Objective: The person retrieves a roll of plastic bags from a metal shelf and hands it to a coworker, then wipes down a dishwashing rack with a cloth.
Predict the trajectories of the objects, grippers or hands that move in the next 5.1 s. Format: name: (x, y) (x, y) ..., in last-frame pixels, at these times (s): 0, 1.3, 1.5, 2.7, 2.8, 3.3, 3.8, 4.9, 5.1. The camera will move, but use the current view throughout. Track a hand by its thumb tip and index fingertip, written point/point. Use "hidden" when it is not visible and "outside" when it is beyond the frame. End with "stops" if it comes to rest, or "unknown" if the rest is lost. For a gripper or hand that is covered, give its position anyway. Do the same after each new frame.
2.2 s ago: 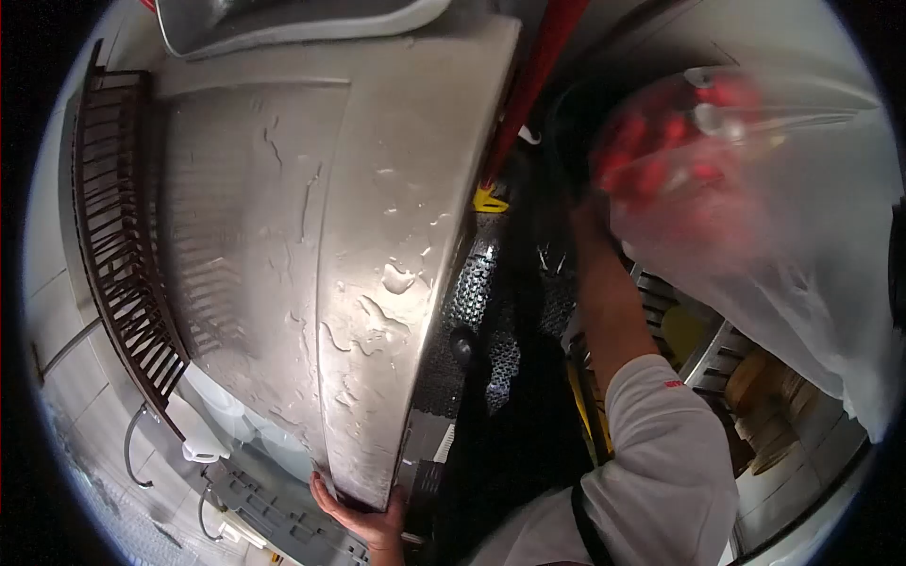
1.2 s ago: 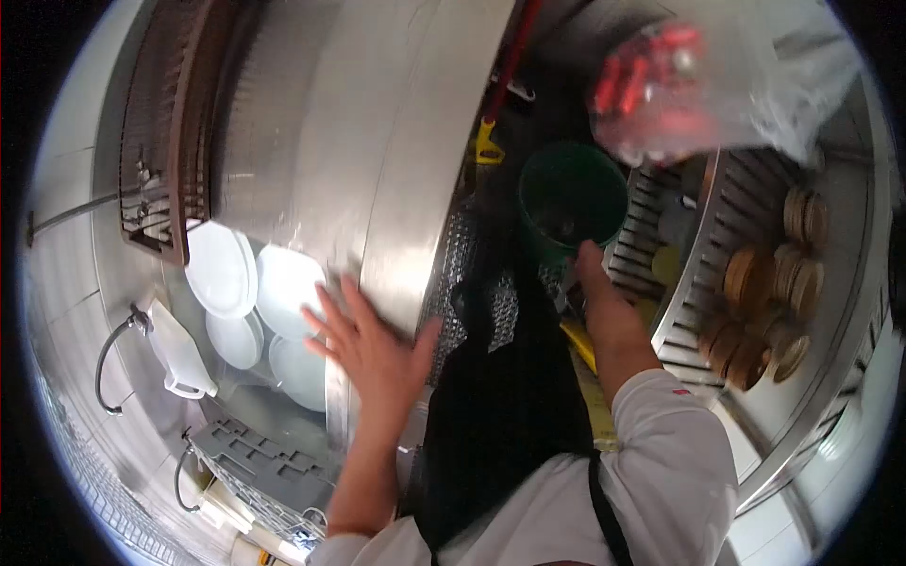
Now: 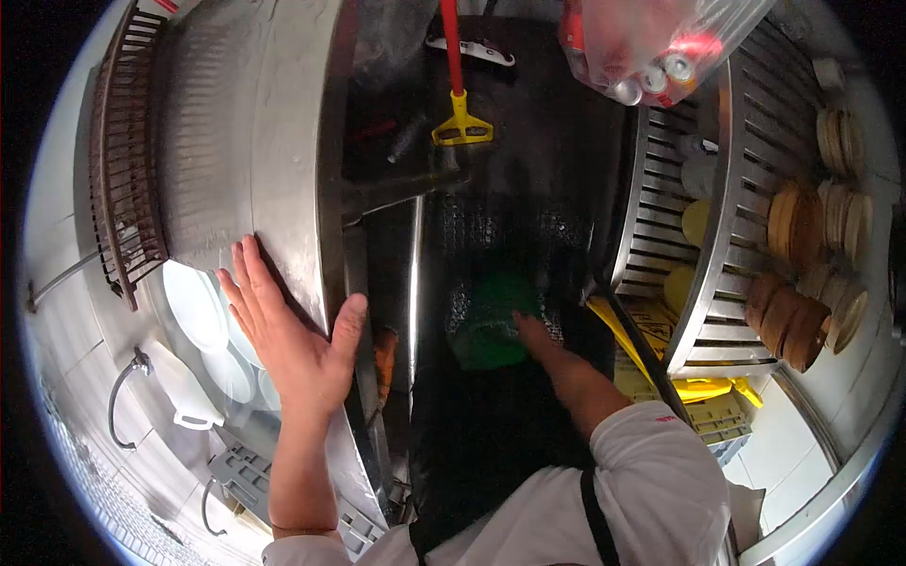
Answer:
green plastic bucket: (495, 323) (528, 475) stops
left hand: (361, 297)/(245, 242) (193, 347)/(175, 327) (176, 356)/(172, 349) (590, 370)/(597, 354) (617, 337)/(622, 323) (672, 217)/(669, 207) (629, 257)/(633, 259) (620, 217)/(619, 207) (616, 219)/(618, 213)

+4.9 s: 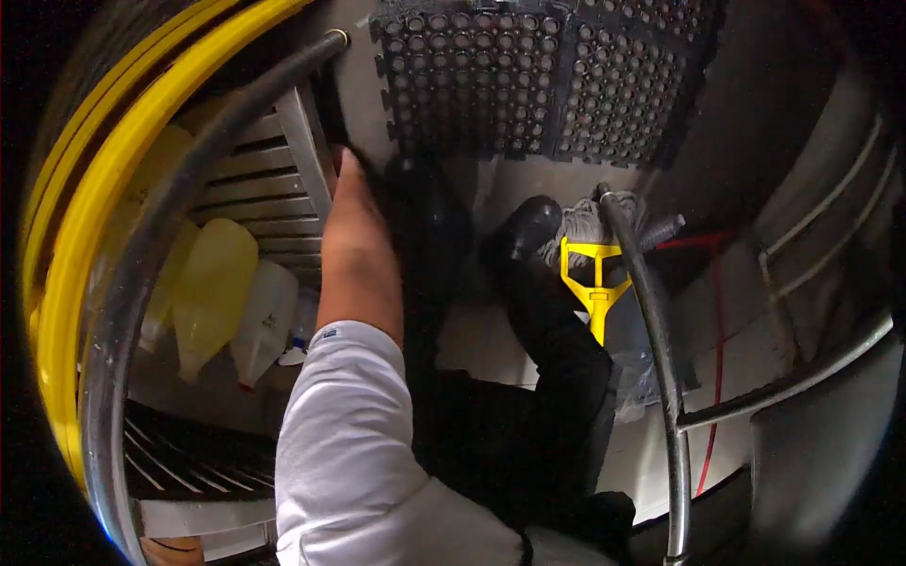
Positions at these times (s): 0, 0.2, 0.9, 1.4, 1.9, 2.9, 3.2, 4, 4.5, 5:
left hand: (343, 141)/(349, 145) (348, 141)/(347, 141) (638, 260)/(636, 245) unknown

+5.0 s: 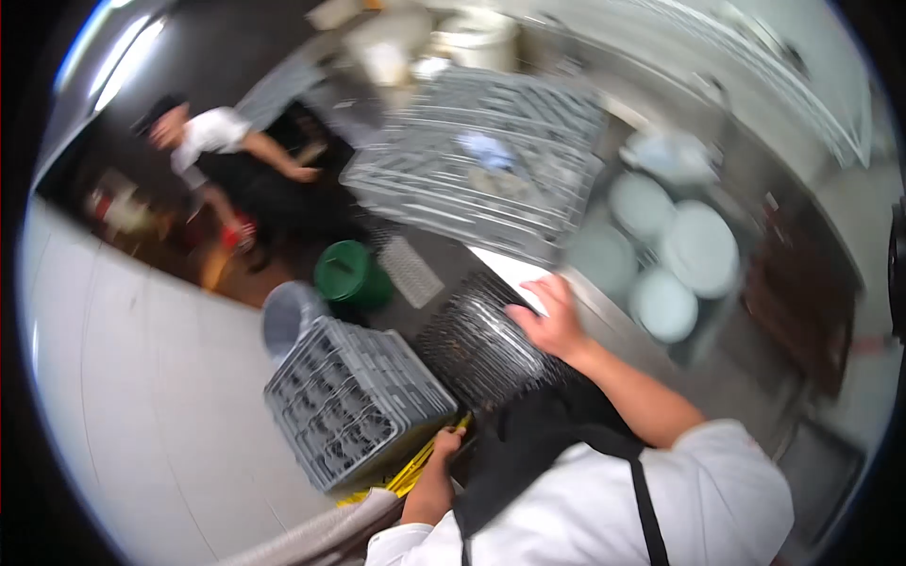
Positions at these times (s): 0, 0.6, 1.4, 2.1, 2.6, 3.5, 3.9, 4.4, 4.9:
left hand: (464, 427)/(455, 429) (612, 285)/(614, 282) (553, 115)/(519, 74) (501, 493)/(490, 496) (503, 533)/(500, 537) unknown
right hand: (516, 310)/(525, 287) (681, 277)/(674, 278) (668, 205)/(670, 201) (584, 286)/(580, 273) (414, 455)/(399, 454) (408, 475)/(387, 469) (387, 476)/(366, 466) unknown

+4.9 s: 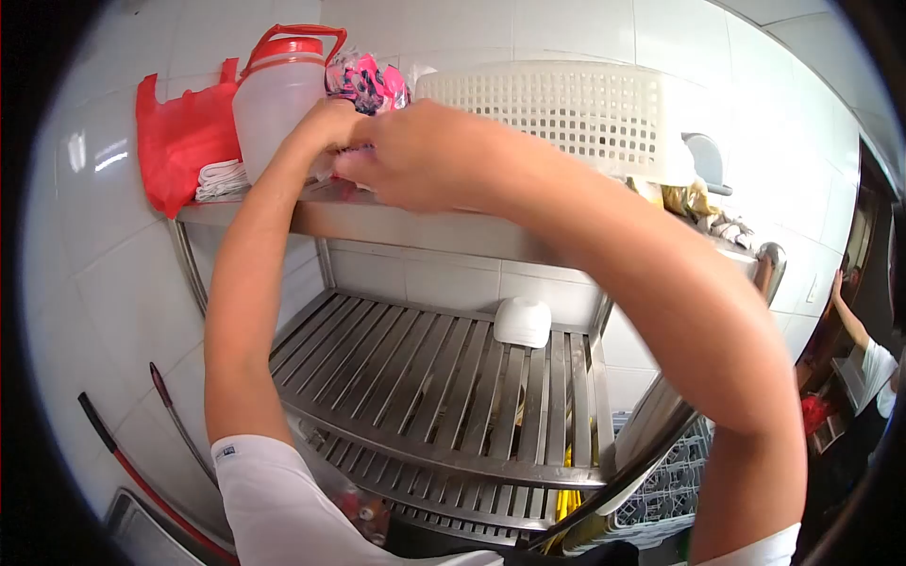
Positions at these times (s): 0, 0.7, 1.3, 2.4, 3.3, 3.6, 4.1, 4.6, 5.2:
pink patterned plastic bag: (368, 88) (356, 119) stops
white roll of plastic bags: (326, 167) (880, 233) outside (742, 526) stops
left hand: (376, 131)/(341, 134) (283, 281)/(249, 221) (443, 534)/(430, 535) (468, 530)/(459, 534) (600, 557)/(597, 554) outside unknown

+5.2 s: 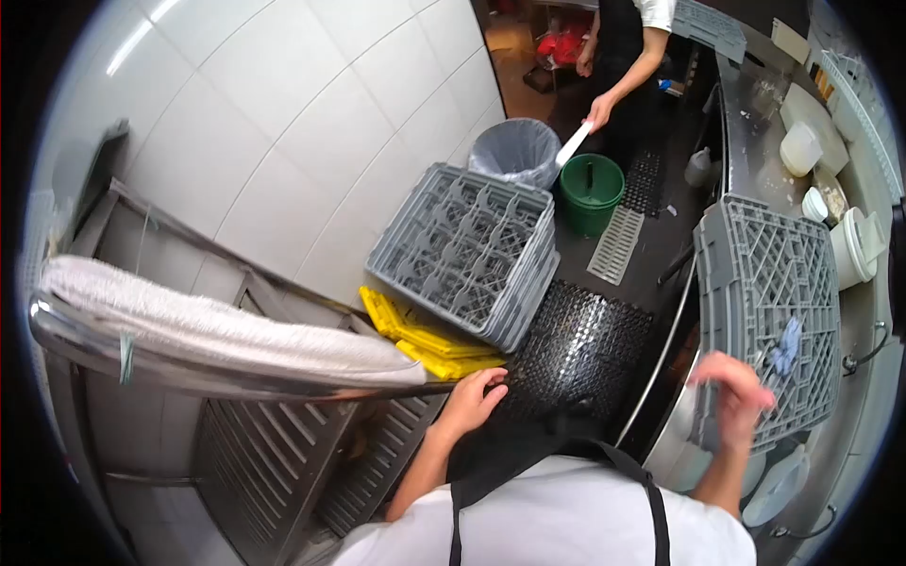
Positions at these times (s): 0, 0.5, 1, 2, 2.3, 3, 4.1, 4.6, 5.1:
left hand: (504, 389)/(502, 373) (402, 482)/(396, 470) (347, 527)/(339, 509) unknown
right hand: (767, 394)/(691, 378) (522, 341)/(488, 364) (490, 307)/(464, 336) unknown

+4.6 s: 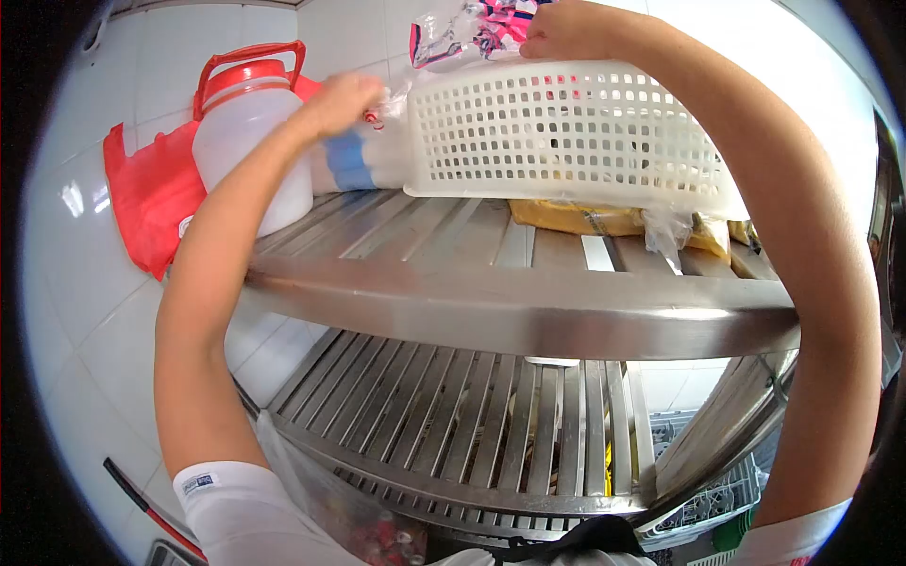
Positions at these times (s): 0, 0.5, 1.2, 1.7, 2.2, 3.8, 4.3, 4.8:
pink patterned plastic bag: (481, 31) (471, 43) (467, 53) (472, 48) (473, 42) hidden hidden hidden
clear pack of bag rolls: (361, 149) (361, 146) (365, 150) (372, 155) (361, 150) hidden hidden (363, 168)
left hand: (378, 110)/(379, 110) (393, 110)/(394, 109) (405, 91)/(398, 75) (410, 86)/(400, 76) (392, 113)/(383, 93) unknown

